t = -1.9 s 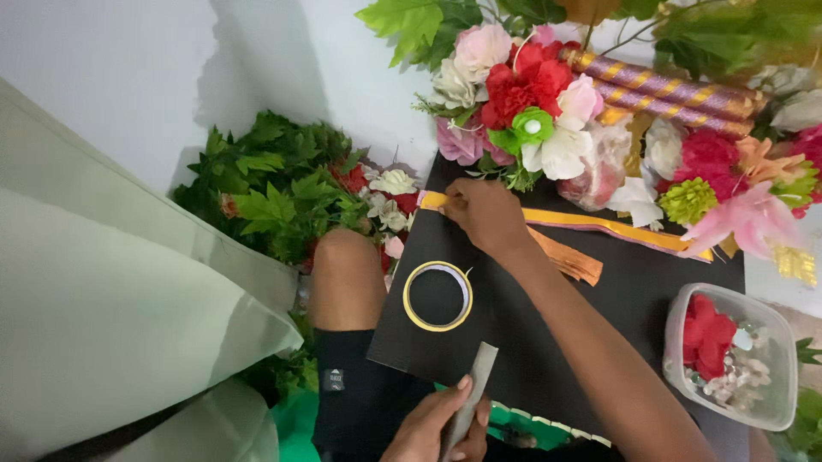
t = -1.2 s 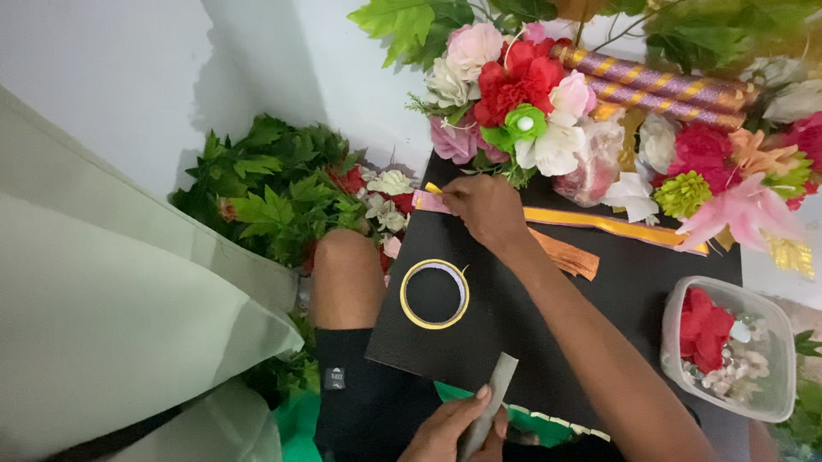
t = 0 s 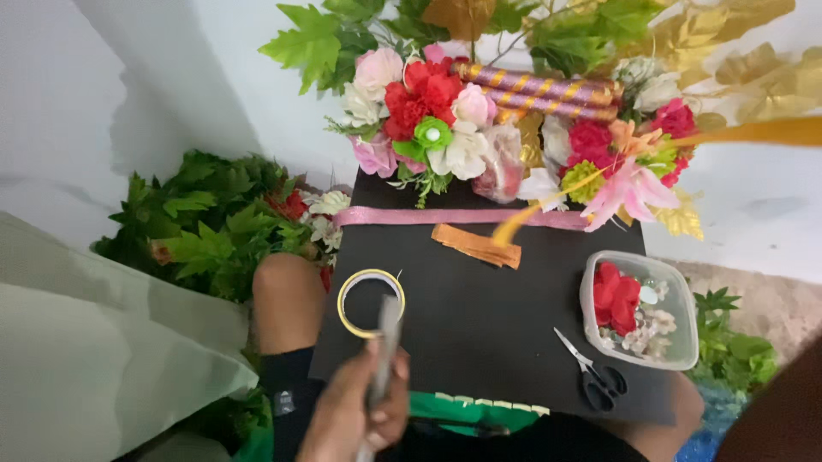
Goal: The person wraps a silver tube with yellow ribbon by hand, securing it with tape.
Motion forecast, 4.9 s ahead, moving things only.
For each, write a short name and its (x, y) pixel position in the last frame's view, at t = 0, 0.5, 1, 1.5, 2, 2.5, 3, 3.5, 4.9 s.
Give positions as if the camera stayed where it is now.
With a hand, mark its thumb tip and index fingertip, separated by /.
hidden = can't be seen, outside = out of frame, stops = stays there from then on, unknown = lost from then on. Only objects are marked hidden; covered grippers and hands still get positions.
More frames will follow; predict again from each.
silver tube: (380, 379) (477, 410) (512, 438) (515, 432) (515, 434) (496, 436) (445, 450) outside outside
yellow ribbon: hidden outside (579, 444) (572, 444) (566, 441) (557, 417) (520, 442) (552, 459) (572, 461)
small piece of yellowish tape: hidden hidden hidden hidden hidden hidden (543, 415) (543, 415) (560, 428)
left hand: (377, 343)/(409, 376) (483, 365)/(504, 399) (532, 413)/(538, 448) (541, 411)/(537, 446) (542, 410)/(533, 443) (524, 414)/(520, 443) (479, 423)/(471, 460) (519, 448)/outside (550, 446)/outside

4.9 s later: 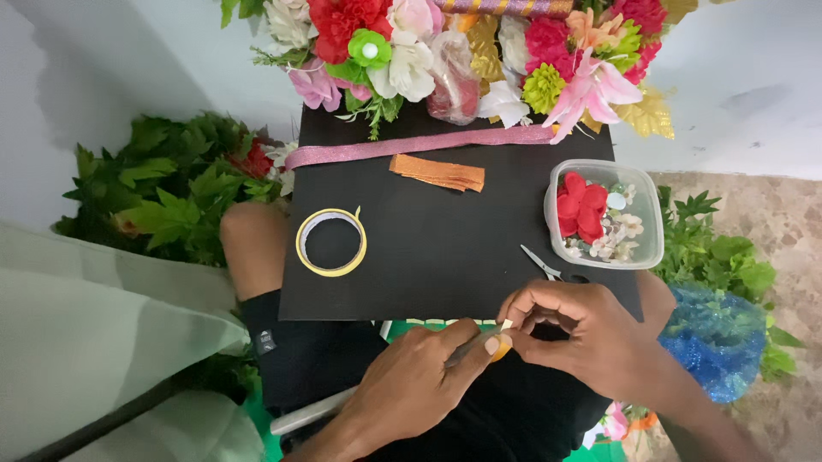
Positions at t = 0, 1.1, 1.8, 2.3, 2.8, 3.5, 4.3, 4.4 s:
silver tube: (392, 381) (389, 385) (401, 382) (429, 349) (460, 336) (451, 309) (475, 278) (478, 285)
yellow ribbon: (501, 346) (495, 344) (504, 341) (498, 310) (520, 314) (513, 289) (536, 280) (543, 289)
small piece of yellowish tape: (506, 325) (497, 318) (507, 323) (494, 291) hidden hidden hidden hidden
left hand: (494, 342)/(475, 364) (485, 345)/(462, 355) (495, 341)/(469, 359) (487, 302)/(470, 340) (489, 251)/(489, 310) (476, 217)/(470, 267) (509, 209)/(511, 276) (515, 230)/(517, 285)
right hand: (507, 340)/(512, 339) (511, 343)/(499, 324) (513, 334)/(495, 297) (510, 321)/(497, 270) (509, 284)/(501, 298) (490, 238)/(496, 259) (517, 226)/(505, 231) (525, 235)/(512, 245)

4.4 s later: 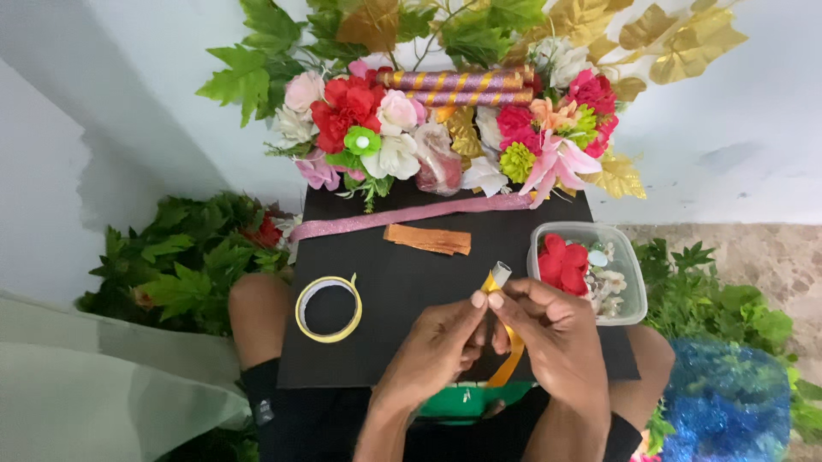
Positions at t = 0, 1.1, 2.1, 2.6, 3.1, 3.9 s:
silver tube: (456, 344) (451, 354) (458, 362) (455, 353) (454, 368) (453, 367)
yellow ribbon: (515, 346) (506, 354) (515, 365) (485, 294) (477, 296) (477, 298)
left hand: (485, 292)/(493, 343) (466, 280)/(462, 335) (482, 294)/(485, 352) (466, 278)/(462, 338) (464, 280)/(458, 343) (467, 281)/(456, 342)
right hand: (495, 296)/(486, 305) (487, 300)/(482, 309) (496, 307)/(485, 305) (492, 305)/(485, 309) (486, 310)/(482, 322) (482, 310)/(481, 320)

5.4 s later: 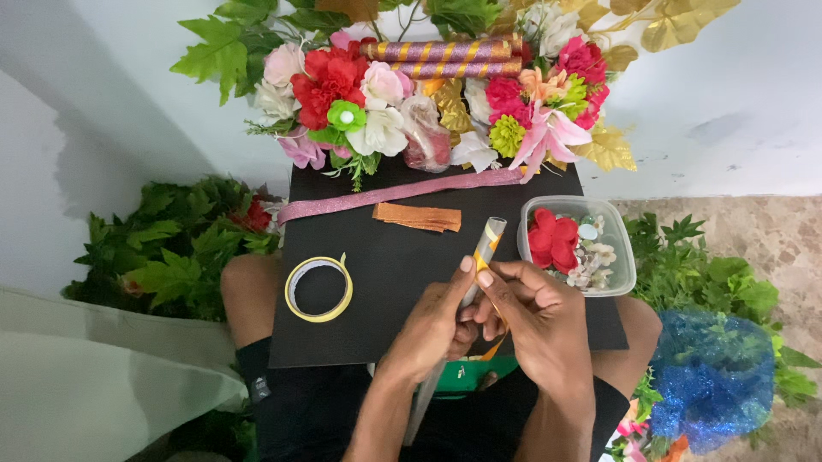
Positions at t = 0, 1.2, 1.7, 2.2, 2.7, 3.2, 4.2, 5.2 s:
left hand: (471, 258)/(470, 324) (480, 264)/(487, 330) (477, 264)/(479, 327) (468, 261)/(463, 319) (469, 260)/(464, 324) (472, 264)/(468, 326) (472, 261)/(463, 320) (472, 258)/(475, 327)
right hand: (484, 277)/(473, 277) (490, 280)/(480, 282) (489, 277)/(480, 275) (487, 281)/(481, 294) (486, 282)/(484, 295) (487, 285)/(472, 278) (490, 279)/(486, 290) (486, 283)/(484, 295)

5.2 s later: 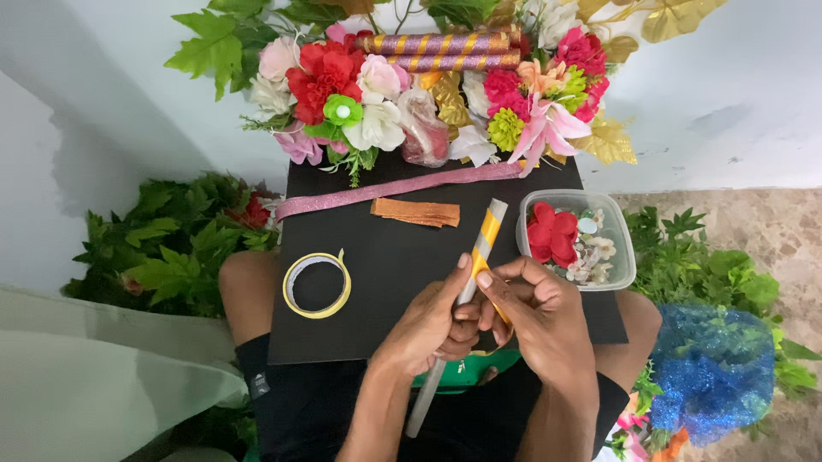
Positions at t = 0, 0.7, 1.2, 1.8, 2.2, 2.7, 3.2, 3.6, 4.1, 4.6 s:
silver tube: (456, 314) (455, 319) (471, 301) (461, 306) (460, 307) (462, 310) (472, 297) (468, 298) (462, 303) (461, 309)
left hand: (469, 253)/(473, 323) (468, 262)/(465, 324) (481, 264)/(485, 324) (464, 255)/(454, 313) (463, 255)/(466, 322) (463, 259)/(459, 319) (486, 262)/(484, 323) (473, 253)/(468, 318) (463, 256)/(455, 319) (466, 264)/(467, 334)
right hand: (484, 279)/(482, 291) (479, 283)/(464, 283) (492, 273)/(485, 274) (485, 279)/(480, 294) (482, 282)/(477, 296) (481, 285)/(471, 277) (491, 272)/(481, 272) (486, 277)/(478, 281) (481, 280)/(478, 296) (481, 288)/(471, 279)

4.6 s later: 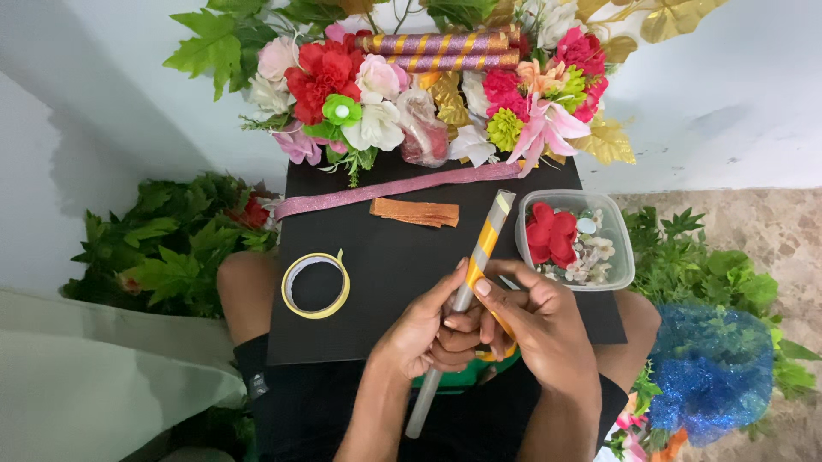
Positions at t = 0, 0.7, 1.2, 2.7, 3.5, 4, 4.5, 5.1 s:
silver tube: (460, 308) (472, 290) (472, 290) (476, 290) (482, 295) (487, 282) (482, 288) (484, 292)
yellow ribbon: (475, 272) (487, 257) (485, 257) (487, 265) (494, 268) (498, 260) (493, 265) (492, 272)
left hand: (465, 263)/(466, 333) (479, 260)/(480, 321) (473, 254)/(476, 323) (476, 257)/(469, 323) (482, 261)/(485, 329) (487, 262)/(478, 327) (480, 261)/(480, 326) (481, 266)/(484, 331)
right hand: (480, 288)/(470, 278) (489, 269)/(479, 268) (487, 271)/(480, 272) (490, 281)/(483, 276) (494, 282)/(480, 285) (497, 272)/(483, 273) (492, 281)/(477, 277) (494, 287)/(480, 282)

